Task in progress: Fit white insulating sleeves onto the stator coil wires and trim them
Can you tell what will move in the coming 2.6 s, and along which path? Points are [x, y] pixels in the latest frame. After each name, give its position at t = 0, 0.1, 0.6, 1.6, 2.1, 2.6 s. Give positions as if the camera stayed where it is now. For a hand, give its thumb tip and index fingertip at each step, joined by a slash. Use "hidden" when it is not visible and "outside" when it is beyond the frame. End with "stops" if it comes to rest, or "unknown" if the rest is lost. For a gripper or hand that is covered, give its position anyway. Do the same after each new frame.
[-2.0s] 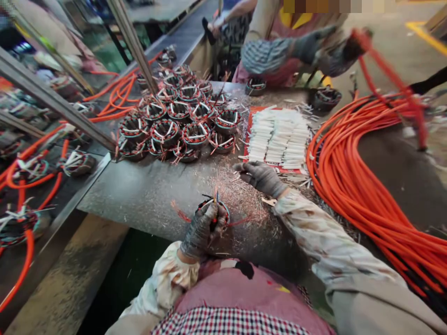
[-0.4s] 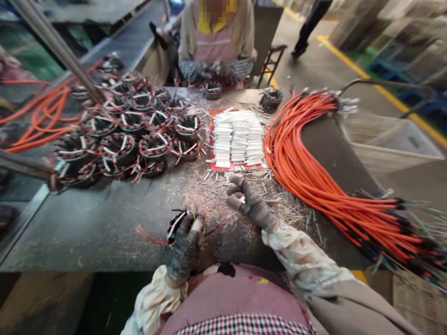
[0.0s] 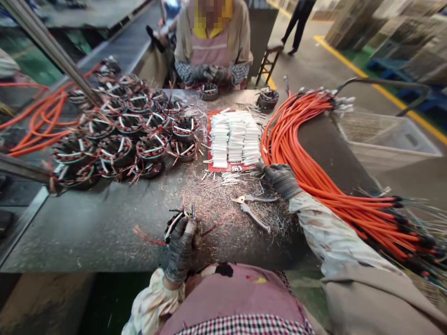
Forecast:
orange power cable: [191, 218] [192, 219] [194, 225] [198, 227] stops
white insulating sleeve: hidden hidden [264, 165] [198, 212] hidden hidden
right hand: [268, 173]/[259, 164] [269, 175]/[259, 166] [255, 172]/[255, 153] [198, 218]/[190, 201] [221, 166]/[215, 159] [218, 174]/[223, 158]

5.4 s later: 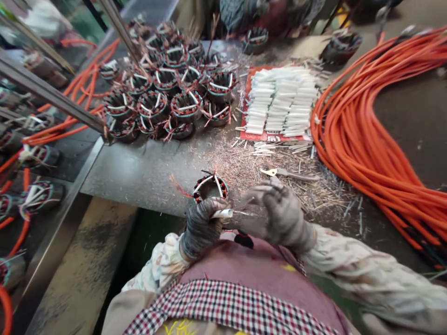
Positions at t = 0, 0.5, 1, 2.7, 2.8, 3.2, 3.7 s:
stator coil with red wires: [210, 190] [210, 190] [213, 205] [216, 204] stops
orange power cable: [223, 214] [222, 215] [195, 192] [219, 201] [219, 201] [220, 199] [217, 203]
left hand: [225, 211]/[229, 213] [227, 211]/[226, 213] [203, 196]/[202, 196] [224, 199]/[225, 199] [225, 199]/[226, 200] [226, 200]/[226, 201] [218, 202]/[216, 195]
right hand: [249, 209]/[244, 210] [239, 215]/[245, 222] unknown

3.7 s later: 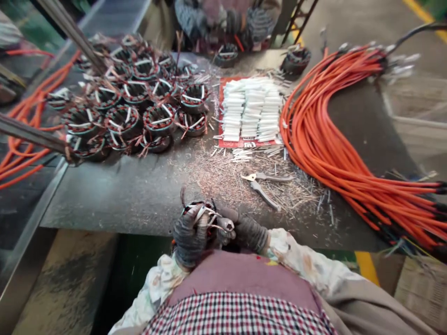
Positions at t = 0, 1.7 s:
orange power cable: [201, 216] [167, 236]
left hand: [202, 215]/[200, 207] [207, 207]/[208, 201]
right hand: [218, 209]/[227, 232] [224, 190]/[232, 214]

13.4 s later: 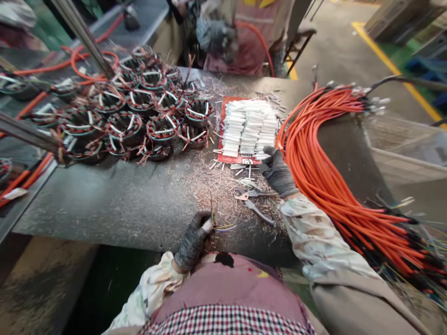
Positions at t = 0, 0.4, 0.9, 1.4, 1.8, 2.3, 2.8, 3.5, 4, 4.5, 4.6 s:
orange power cable: [209, 224] [210, 225] [215, 234] [215, 234] [211, 229] [212, 229] [213, 227] [210, 224] [214, 234] [207, 227] [198, 223]
white insulating sleeve: hidden hidden [236, 192] [235, 193] [217, 203] [218, 203] [214, 216] hidden hidden hidden hidden
white insulating sleeve: hidden hidden hidden hidden [235, 202] [223, 219] [237, 167] hidden hidden hidden hidden
white insulating sleeve: hidden hidden hidden hidden hidden hidden hidden hidden [227, 182] [206, 215] [197, 214]
left hand: [213, 220]/[214, 219] [215, 221]/[216, 220] [222, 231]/[217, 234] [223, 232]/[218, 234] [215, 224]/[213, 227] [215, 224]/[214, 226] [218, 222]/[214, 219] [215, 217]/[216, 227] [219, 227]/[211, 242] [208, 228]/[216, 220] [206, 227]/[210, 217]
right hand: [260, 165]/[259, 152] [250, 172]/[254, 156] [235, 192]/[238, 179] [235, 192]/[242, 176] [236, 199]/[241, 183] [224, 212]/[227, 187] [233, 177]/[231, 168] [237, 154]/[238, 140] [225, 182]/[230, 166] [205, 221]/[190, 203] [195, 207]/[184, 191]

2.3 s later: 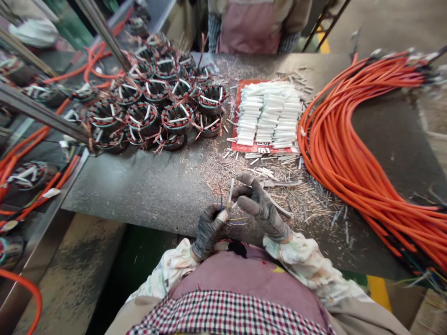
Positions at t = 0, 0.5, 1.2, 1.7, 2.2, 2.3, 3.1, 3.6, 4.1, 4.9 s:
stator coil with red wires: [177, 118] [177, 118] [177, 118] [177, 118] [177, 118] [177, 118] [187, 191] [203, 197] stops
orange power cable: [224, 215] [225, 213] [223, 210] [226, 219] [219, 211] [211, 208] [126, 235] [199, 220] [219, 209] [208, 226]
white insulating sleeve: [231, 190] [227, 203] hidden hidden hidden hidden hidden hidden hidden hidden
white insulating sleeve: [235, 205] [252, 154] hidden hidden hidden hidden hidden hidden hidden hidden
white insulating sleeve: hidden hidden hidden [241, 168] [219, 200] [210, 199] [114, 229] hidden hidden hidden
left hand: [228, 211]/[227, 213] [230, 209]/[227, 206] [227, 203]/[229, 214] [232, 212]/[223, 227] [221, 212]/[229, 206] [218, 211]/[223, 203] [145, 232]/[150, 234] [204, 216]/[206, 214] [226, 209]/[226, 209] [215, 219]/[219, 220]
right hand: [236, 197]/[241, 174] [248, 165]/[246, 156] [252, 141]/[254, 126] [239, 168]/[245, 152] [217, 206]/[203, 189] [208, 193]/[197, 177] [182, 183]/[180, 189] [225, 211]/[230, 206] [232, 203]/[237, 199] unknown

